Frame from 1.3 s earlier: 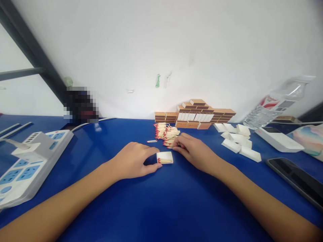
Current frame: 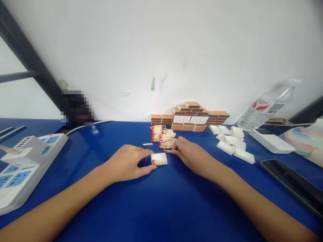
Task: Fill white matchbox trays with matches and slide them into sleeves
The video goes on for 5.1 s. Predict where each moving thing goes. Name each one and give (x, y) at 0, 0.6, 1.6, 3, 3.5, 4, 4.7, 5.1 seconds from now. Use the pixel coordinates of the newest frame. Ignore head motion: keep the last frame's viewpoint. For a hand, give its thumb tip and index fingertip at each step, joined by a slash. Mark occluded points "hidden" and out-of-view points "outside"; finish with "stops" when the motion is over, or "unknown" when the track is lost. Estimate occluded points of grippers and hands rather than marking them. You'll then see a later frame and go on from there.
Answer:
white matchbox tray: (159, 159) (160, 162) (165, 168) (162, 163) stops
red-tipped match: (168, 151) (160, 162) hidden hidden hidden hidden hidden hidden
red-tipped match: hidden hidden hidden (166, 150) (159, 161) hidden hidden hidden
red-tipped match: hidden hidden hidden hidden hidden (164, 148) (161, 156) hidden
left hand: (154, 166)/(154, 157) (156, 170)/(154, 162) (159, 175)/(158, 167) (155, 170)/(154, 163) (154, 168)/(153, 160) (155, 172)/(152, 166) (154, 168)/(151, 162) (155, 170)/(153, 163)
right hand: (173, 150)/(175, 153) (166, 160)/(167, 163) (172, 150)/(175, 153) (170, 149)/(173, 152) (165, 158)/(165, 161) (166, 151)/(166, 151) (165, 155)/(166, 158) (176, 148)/(174, 149)

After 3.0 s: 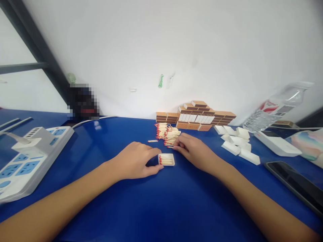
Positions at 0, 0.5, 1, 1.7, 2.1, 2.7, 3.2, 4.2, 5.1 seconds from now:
red-tipped match: (171, 147) (164, 157) hidden hidden hidden hidden hidden hidden hidden
red-tipped match: hidden hidden (169, 145) (166, 152) hidden hidden hidden hidden hidden
right hand: (175, 147)/(177, 150) (170, 154)/(171, 157) (171, 148)/(171, 148) (170, 152)/(171, 155) (181, 146)/(179, 147) (176, 149)/(178, 150) (176, 149)/(177, 153) (187, 145)/(189, 148) (168, 162)/(170, 165)

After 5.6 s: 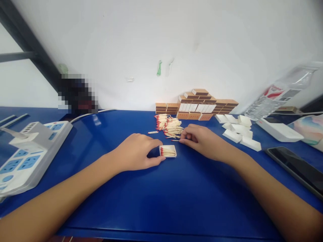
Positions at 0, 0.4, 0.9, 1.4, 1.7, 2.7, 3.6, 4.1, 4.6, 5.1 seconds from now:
red-tipped match: (176, 141) (169, 141) (170, 138) (167, 147) hidden hidden hidden hidden hidden hidden
red-tipped match: hidden hidden hidden hidden (170, 140) (168, 136) (165, 148) hidden hidden hidden
right hand: (181, 139)/(184, 142) (175, 141)/(175, 140) (175, 139)/(177, 141) (174, 144)/(175, 146) (174, 140)/(177, 142) (171, 139)/(173, 140) (170, 147)/(172, 150) (172, 147)/(174, 150) (171, 148)/(172, 152) (183, 134)/(185, 135)

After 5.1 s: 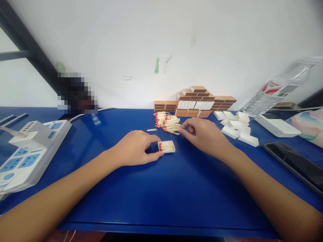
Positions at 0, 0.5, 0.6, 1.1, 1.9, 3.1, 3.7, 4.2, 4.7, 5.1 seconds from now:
white matchbox tray: (167, 147) (166, 144) (166, 147) (164, 144) (165, 144) (164, 144) (165, 142) (164, 141) (164, 133) (163, 128)
brown matchbox sleeve: (228, 98) (228, 98) (228, 98) (228, 98) (228, 98) (228, 98) (228, 98) (228, 98) (234, 94) (188, 114)
red-tipped match: hidden hidden hidden (184, 130) (166, 142) hidden hidden hidden hidden hidden
left hand: (162, 153)/(160, 146) (162, 152)/(160, 146) (162, 152)/(160, 145) (160, 149)/(159, 142) (161, 152)/(160, 145) (161, 152)/(159, 144) (161, 150)/(161, 142) (160, 148)/(160, 140) (159, 141)/(159, 130) (158, 137)/(158, 125)
right hand: (181, 131)/(184, 133) (174, 135)/(181, 136) (175, 135)/(180, 137) (187, 127)/(190, 130) (170, 143)/(172, 145) (170, 141)/(171, 144) (192, 123)/(193, 126) (235, 101)/(238, 105) (241, 90)/(244, 96) (197, 108)/(198, 118)

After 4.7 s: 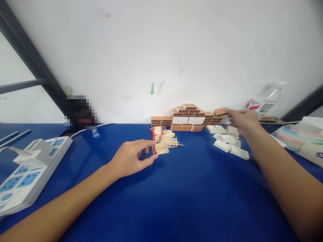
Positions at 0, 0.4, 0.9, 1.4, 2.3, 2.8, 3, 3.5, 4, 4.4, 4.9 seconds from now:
white matchbox tray: (160, 149) (159, 144) (160, 142) (159, 142) hidden hidden hidden hidden hidden hidden hidden
brown matchbox sleeve: (221, 112) (179, 133) (174, 138) (173, 140) (165, 150) (163, 116) (163, 115) (167, 115) stops
white matchbox tray: (222, 146) (222, 146) (222, 146) (222, 146) (222, 146) (222, 146) (222, 146) (222, 146) (217, 144) (164, 164) (166, 166)
left hand: (156, 157)/(156, 145) (155, 153)/(155, 141) (155, 151)/(154, 138) (155, 152)/(155, 139) (163, 158)/(164, 147) (161, 119)/(159, 113) (160, 119)/(159, 113) (166, 118)/(163, 115) (159, 160)/(155, 157) (162, 173)/(156, 158) (165, 174)/(163, 161)
right hand: (228, 107)/(231, 112) (188, 125)/(190, 134) (179, 137)/(181, 134) (178, 138)/(173, 136) (169, 150)/(160, 148) (181, 134)/(179, 128) (184, 132)/(182, 133) (183, 135)/(183, 138) (216, 145)/(221, 147) (167, 168)/(170, 171) (167, 148)/(168, 150)

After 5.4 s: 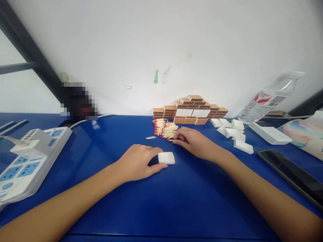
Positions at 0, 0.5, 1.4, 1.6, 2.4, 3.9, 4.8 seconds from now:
white matchbox tray: (167, 158) (163, 154) (165, 155) (164, 155) (169, 157) (168, 158) (166, 147)
red-tipped match: hidden hidden (172, 145) (166, 155) hidden hidden hidden
left hand: (165, 165)/(163, 155) (162, 159)/(160, 152) (161, 162)/(159, 154) (161, 163)/(160, 154) (163, 164)/(164, 153) (164, 165)/(164, 156) (164, 154)/(161, 145)
right hand: (174, 140)/(177, 142) (174, 141)/(179, 144) (177, 146)/(181, 150) (172, 155)/(175, 158) (177, 142)/(178, 143) (177, 130)/(180, 134) (171, 140)/(170, 143)

